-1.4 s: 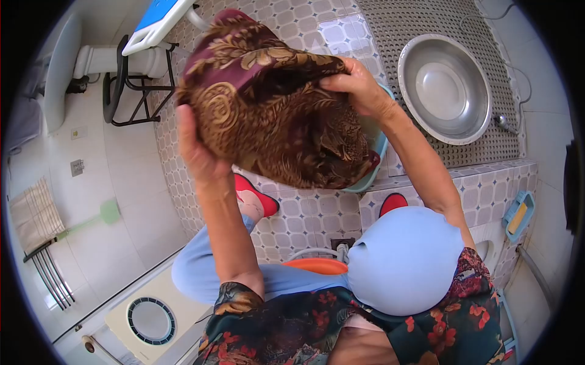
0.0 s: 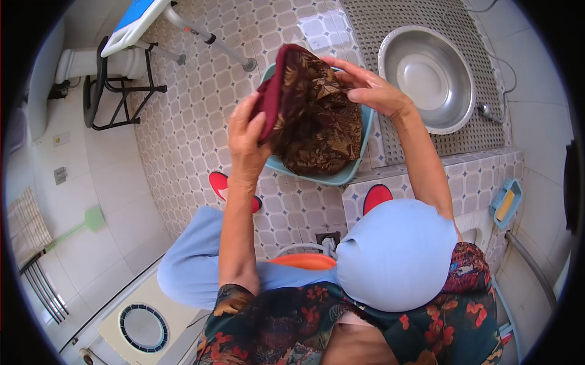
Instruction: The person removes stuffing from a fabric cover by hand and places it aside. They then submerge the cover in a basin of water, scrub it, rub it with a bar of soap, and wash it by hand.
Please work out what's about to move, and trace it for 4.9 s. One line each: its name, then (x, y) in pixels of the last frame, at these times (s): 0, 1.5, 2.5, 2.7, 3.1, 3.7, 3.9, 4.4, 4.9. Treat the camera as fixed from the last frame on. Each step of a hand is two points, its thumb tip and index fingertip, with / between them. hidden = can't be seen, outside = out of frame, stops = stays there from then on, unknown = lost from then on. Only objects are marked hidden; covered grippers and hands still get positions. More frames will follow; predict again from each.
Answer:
maroon and brown patterned fabric cover: (309, 111) (268, 143) (315, 125) (321, 123) (340, 117) (273, 124) (264, 138) (234, 191) (287, 108)
left hand: (261, 124)/(264, 108) (174, 157)/(173, 129) (275, 168)/(285, 164) (279, 169)/(291, 162) (286, 130)/(277, 120) (185, 141)/(184, 123) (168, 190)/(167, 155) (134, 232)/(128, 212) (192, 143)/(193, 133)
right hand: (351, 99)/(324, 65) (342, 86)/(331, 47) (356, 98)/(351, 91) (382, 104)/(373, 88) (420, 95)/(408, 69) (362, 127)/(355, 122) (361, 117)/(368, 126) (284, 106)/(284, 107) (376, 30)/(366, 18)

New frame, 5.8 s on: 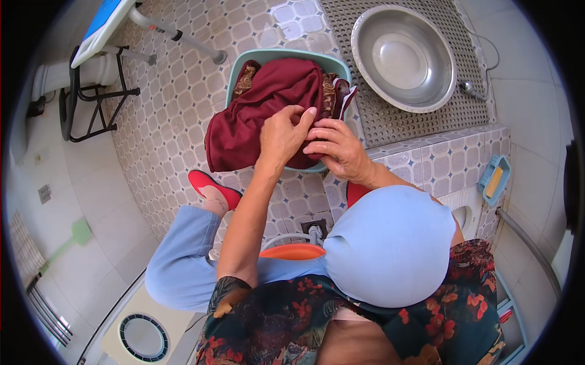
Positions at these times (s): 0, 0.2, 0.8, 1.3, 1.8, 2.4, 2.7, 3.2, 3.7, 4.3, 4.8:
maroon and brown patterned fabric cover: (272, 105) (288, 104) (288, 98) (260, 101) (255, 90) (242, 104) (227, 126) (236, 122) (246, 113) (248, 107) (262, 106)
clump of white stuffing: hidden hidden hidden hidden hidden hidden hidden hidden (253, 131) (313, 106) (338, 106)
left hand: (308, 110)/(301, 110) (281, 102)/(286, 103) (248, 107)/(248, 107) (205, 62)/(211, 64) (236, 102)/(240, 99) (185, 125)/(190, 110) (151, 156)/(162, 130) (175, 141)/(179, 116) (179, 136)/(182, 121) (185, 134)/(188, 124) (242, 122)/(219, 114)
right hand: (322, 153)/(311, 148) (337, 109)/(333, 98) (327, 20)/outside (297, 107)/(298, 93) (254, 110)/(258, 85) (259, 121)/(243, 113) (251, 127)/(253, 112) (237, 132)/(229, 115) (263, 132)/(258, 122) (346, 114)/(335, 99) (372, 107)/(355, 89)

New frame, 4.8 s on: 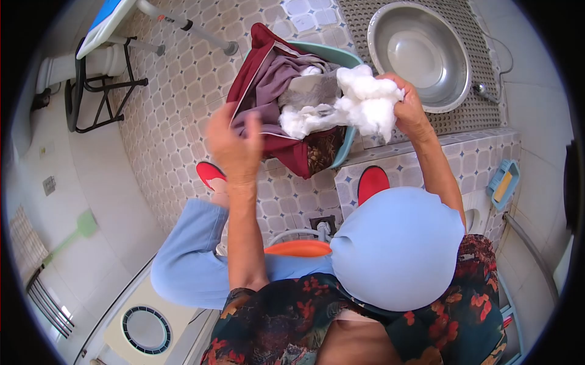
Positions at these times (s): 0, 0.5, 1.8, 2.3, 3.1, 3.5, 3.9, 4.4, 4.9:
maroon and brown patterned fabric cover: (274, 99) (272, 97) (272, 97) (278, 100) (288, 109) (302, 103) (308, 110) (255, 115) (290, 110)
clump of white stuffing: (356, 102) (349, 99) (460, 166) (462, 189) (470, 184) stops
left hand: (255, 114)/(230, 106) (291, 125)/(287, 118) (349, 122)/(357, 95) (258, 104)/(226, 91) (264, 114)/(256, 95) (298, 118)/(289, 104) (274, 112)/(262, 96) (214, 116)/(195, 85) (289, 130)/(258, 77)
right hand: (389, 104)/(372, 85) (381, 89)/(359, 72) (462, 179)/(461, 158) (451, 203)/(478, 186) (299, 90)/(280, 47) (342, 75)/(343, 41) (366, 75)/(354, 71) (306, 129)/(321, 120) (324, 80)/(331, 52)

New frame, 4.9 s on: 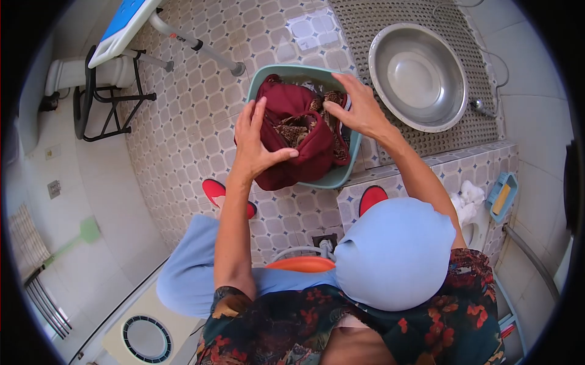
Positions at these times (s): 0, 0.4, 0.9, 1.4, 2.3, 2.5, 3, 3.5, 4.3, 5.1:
maroon and brown patterned fabric cover: (294, 132) (289, 126) (293, 136) (287, 125) (272, 117) (270, 132) (254, 90) (299, 114) (283, 106) (284, 111)
left hand: (295, 153)/(266, 101) (300, 150)/(293, 106) (303, 121)/(293, 103) (306, 153)/(306, 131) (205, 88)/(222, 77) (204, 120)/(219, 106) (138, 112)/(139, 90) (254, 160)/(269, 151) (192, 126)/(200, 121) (205, 135)/(211, 129)
right hand: (327, 105)/(334, 77) (306, 152)/(301, 123) (307, 109)/(307, 99) (300, 115)/(315, 80) (286, 61)/(287, 46) (317, 125)/(318, 96) (362, 29)/(357, 18) (377, 129)/(363, 128) (363, 45)/(363, 37) (327, 94)/(334, 76)

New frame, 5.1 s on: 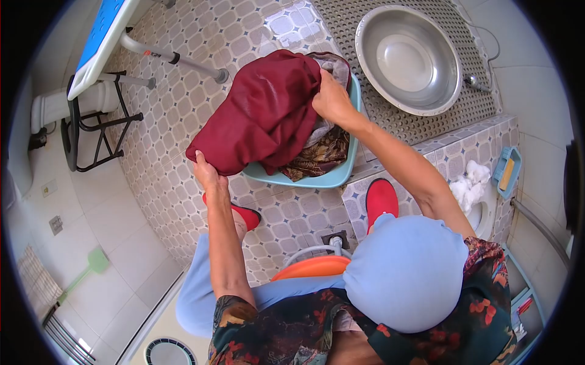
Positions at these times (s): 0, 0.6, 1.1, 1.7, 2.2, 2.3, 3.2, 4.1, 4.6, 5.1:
maroon and brown patterned fabric cover: (274, 114) (275, 108) (286, 126) (241, 124) (253, 134) (258, 128) (298, 126) (267, 133) (281, 132) (290, 134)
clump of white stuffing: hidden hidden hidden hidden hidden hidden hidden (457, 149) (457, 181) (457, 181)
left hand: (197, 150)/(202, 142) (219, 137)/(200, 131) (241, 155)/(246, 121) (203, 166)/(203, 132) (203, 188)/(208, 140) (213, 182)/(217, 134) (258, 149)/(262, 122) (192, 143)/(192, 131) (204, 132)/(204, 120) (275, 141)/(223, 112)
right hand: (317, 90)/(322, 69) (262, 121)/(274, 88) (240, 117)/(226, 84) (247, 129)/(238, 120) (285, 156)/(282, 159) (262, 151)/(260, 153) (264, 138)/(258, 118) (468, 161)/(463, 136) (465, 171)/(474, 149) (306, 128)/(297, 88)

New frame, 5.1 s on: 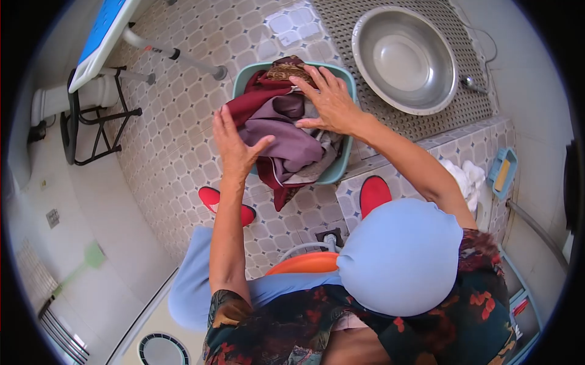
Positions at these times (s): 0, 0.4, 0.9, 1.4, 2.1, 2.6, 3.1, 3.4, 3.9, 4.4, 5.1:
maroon and brown patterned fabric cover: (285, 130) (289, 134) (290, 130) (294, 125) (296, 129) (292, 132) (286, 122) (287, 130) (288, 134) (298, 136) (293, 134)
left hand: (271, 136)/(221, 107) (285, 145)/(260, 101) (276, 128)/(250, 113) (278, 115)/(275, 106) (301, 183)/(268, 127) (294, 139)/(283, 118) (302, 142)/(282, 138) (301, 154)/(259, 128) (285, 159)/(282, 141) (287, 116)/(277, 114) (299, 150)/(265, 131)
right hand: (301, 124)/(293, 85) (301, 145)/(290, 125) (288, 90)/(293, 90) (300, 88)/(305, 94) (287, 161)/(286, 134) (289, 114)/(291, 111) (281, 90)/(299, 73) (278, 109)/(276, 91) (289, 175)/(296, 158) (275, 100)/(290, 98) (275, 118)/(268, 97)

